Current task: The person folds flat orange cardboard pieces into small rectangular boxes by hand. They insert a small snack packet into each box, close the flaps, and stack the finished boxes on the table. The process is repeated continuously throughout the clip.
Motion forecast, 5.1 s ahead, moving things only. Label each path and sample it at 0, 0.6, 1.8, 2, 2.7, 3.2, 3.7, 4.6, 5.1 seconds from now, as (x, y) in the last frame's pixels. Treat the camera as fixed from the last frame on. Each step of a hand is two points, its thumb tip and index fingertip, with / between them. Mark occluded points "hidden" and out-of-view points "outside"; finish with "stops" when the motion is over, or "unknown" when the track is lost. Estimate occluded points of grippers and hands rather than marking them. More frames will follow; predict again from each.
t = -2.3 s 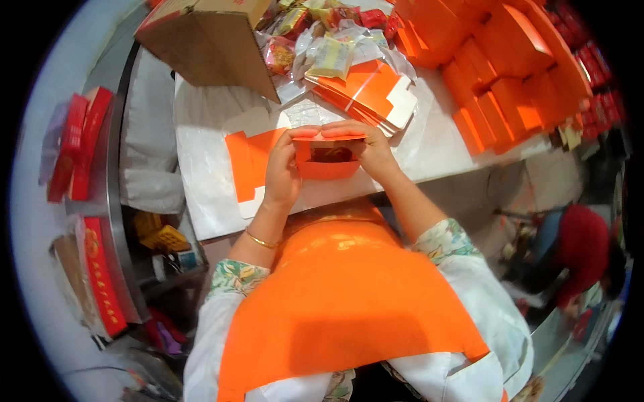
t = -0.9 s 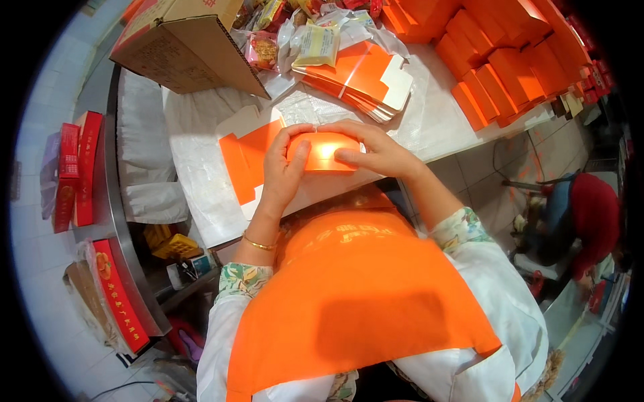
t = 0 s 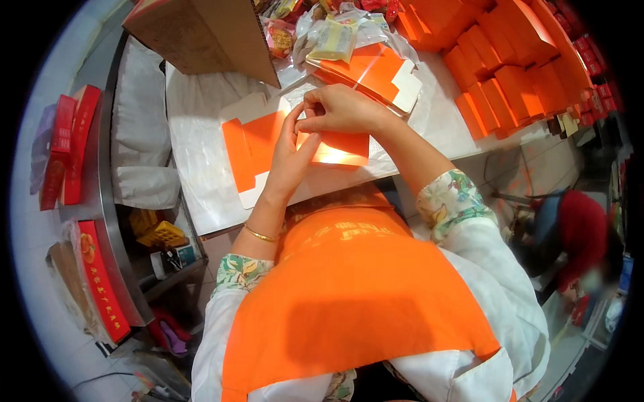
orange box with snack inside: (335, 144) (331, 146) (329, 156) (328, 156) (331, 157) (333, 158) (328, 162) (346, 132) (535, 94)
left hand: (320, 134)/(308, 105) (315, 121)/(323, 111) (308, 136)/(325, 130) (308, 136)/(326, 130) (305, 137)/(324, 129) (316, 164)/(325, 142) (309, 163)/(325, 136) (320, 132)/(313, 116) (370, 141)/(362, 115)
right hand: (308, 126)/(320, 117) (335, 159)/(326, 119) (346, 147)/(331, 123) (349, 148)/(333, 124) (360, 156)/(337, 139) (356, 168)/(333, 155) (356, 168)/(331, 152) (359, 162)/(373, 131) (545, 117)/(537, 113)

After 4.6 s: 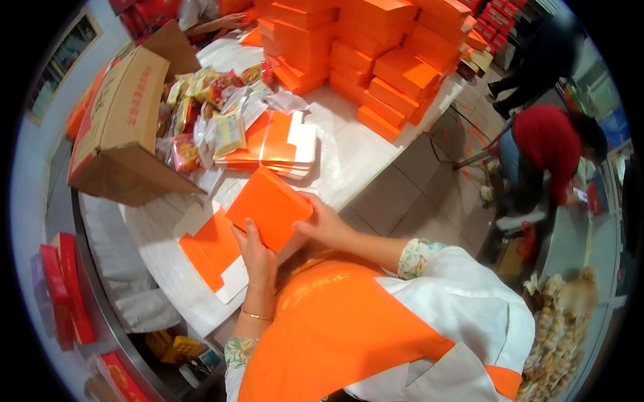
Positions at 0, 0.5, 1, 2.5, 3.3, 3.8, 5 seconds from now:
orange box with snack inside: (269, 208) (415, 65) (415, 62) (414, 57) stops
orange carton blank with white flaps: (214, 249) (214, 249) (214, 249) (214, 249) (221, 242) (222, 242) (257, 274)
left hand: (249, 218)/(242, 204) (285, 208)/(274, 187) (244, 238)/(239, 226) (234, 251)/(235, 241) (222, 261)/(195, 259) (218, 258)/(196, 257) (244, 263)/(239, 242)
right hand: (294, 225)/(295, 191) (441, 76)/(435, 78) (414, 80)/(437, 61) (417, 109)/(419, 100) (256, 222)/(248, 211) (247, 228)/(243, 216) (262, 222)/(241, 225)

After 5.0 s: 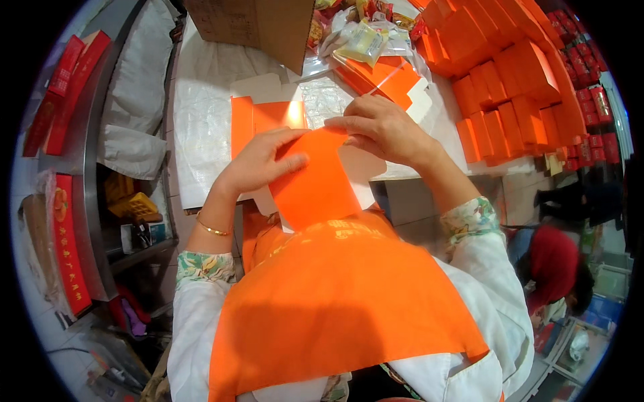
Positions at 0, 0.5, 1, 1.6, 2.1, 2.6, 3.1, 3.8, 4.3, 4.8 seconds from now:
orange carton blank with white flaps: (315, 179) (307, 141) (334, 149) (340, 161) (350, 162) (312, 144) (282, 136) (298, 131) stops
left hand: (305, 161)/(309, 138) (296, 130)/(291, 125) (316, 143)/(310, 122) (323, 145)/(308, 114) (293, 113)/(301, 110) (271, 105)/(278, 105) (238, 114)/(241, 118) (460, 120)/(472, 113) (516, 130)/(528, 113) (515, 107)/(507, 88)
right hand: (351, 137)/(334, 124) (355, 119)/(370, 90) (359, 130)/(370, 99) (373, 135)/(370, 110) (373, 117)/(362, 117) (326, 93)/(322, 103) (321, 123)/(321, 113) (519, 145)/(529, 148) (517, 143)/(527, 148) (536, 148)/(534, 144)

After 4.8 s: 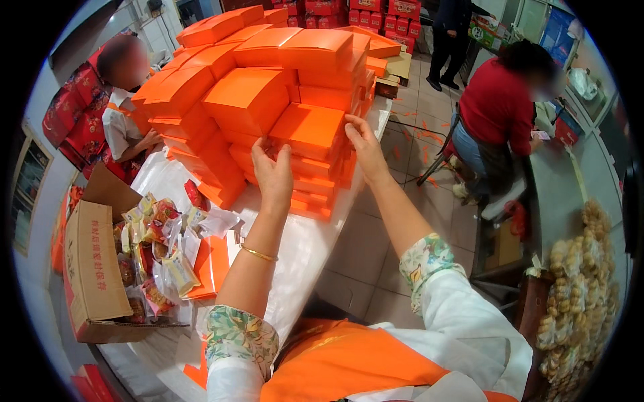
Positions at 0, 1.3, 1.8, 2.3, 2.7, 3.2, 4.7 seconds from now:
orange box with snack inside: (307, 130) (273, 330) (254, 381) (258, 399) outside (243, 401) (341, 128)
left hand: (284, 145)/(267, 137) (250, 337)/(251, 295) (229, 351)/(243, 305) (232, 362)/(252, 316) (230, 369)/(249, 319) (215, 362)/(234, 331) (215, 356)/(207, 342)
right hand: (347, 125)/(347, 117) (294, 324)/(291, 296) (283, 350)/(257, 340) (289, 367)/(260, 366) (290, 374)/(256, 361) (283, 375)/(253, 326) (362, 132)/(369, 127)

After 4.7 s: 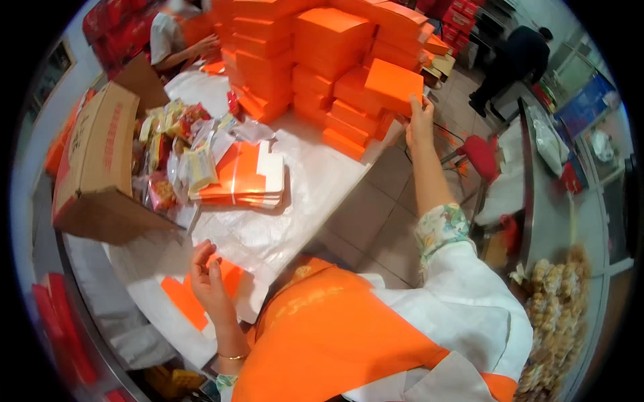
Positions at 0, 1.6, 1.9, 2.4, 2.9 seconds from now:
orange box with snack inside: (393, 86) (270, 147) stops
orange carton blank with white flaps: hidden (229, 278) (254, 296) (259, 299) (260, 307)
left hand: (212, 260)/(207, 244) (208, 289)/(184, 278) (215, 303)/(207, 287) (208, 294)/(217, 292) (217, 315)/(226, 300)
right hand: (414, 93)/(416, 95) (229, 267)/(213, 233) (246, 254)/(247, 262) (247, 252)/(238, 239) (259, 273)/(252, 271)

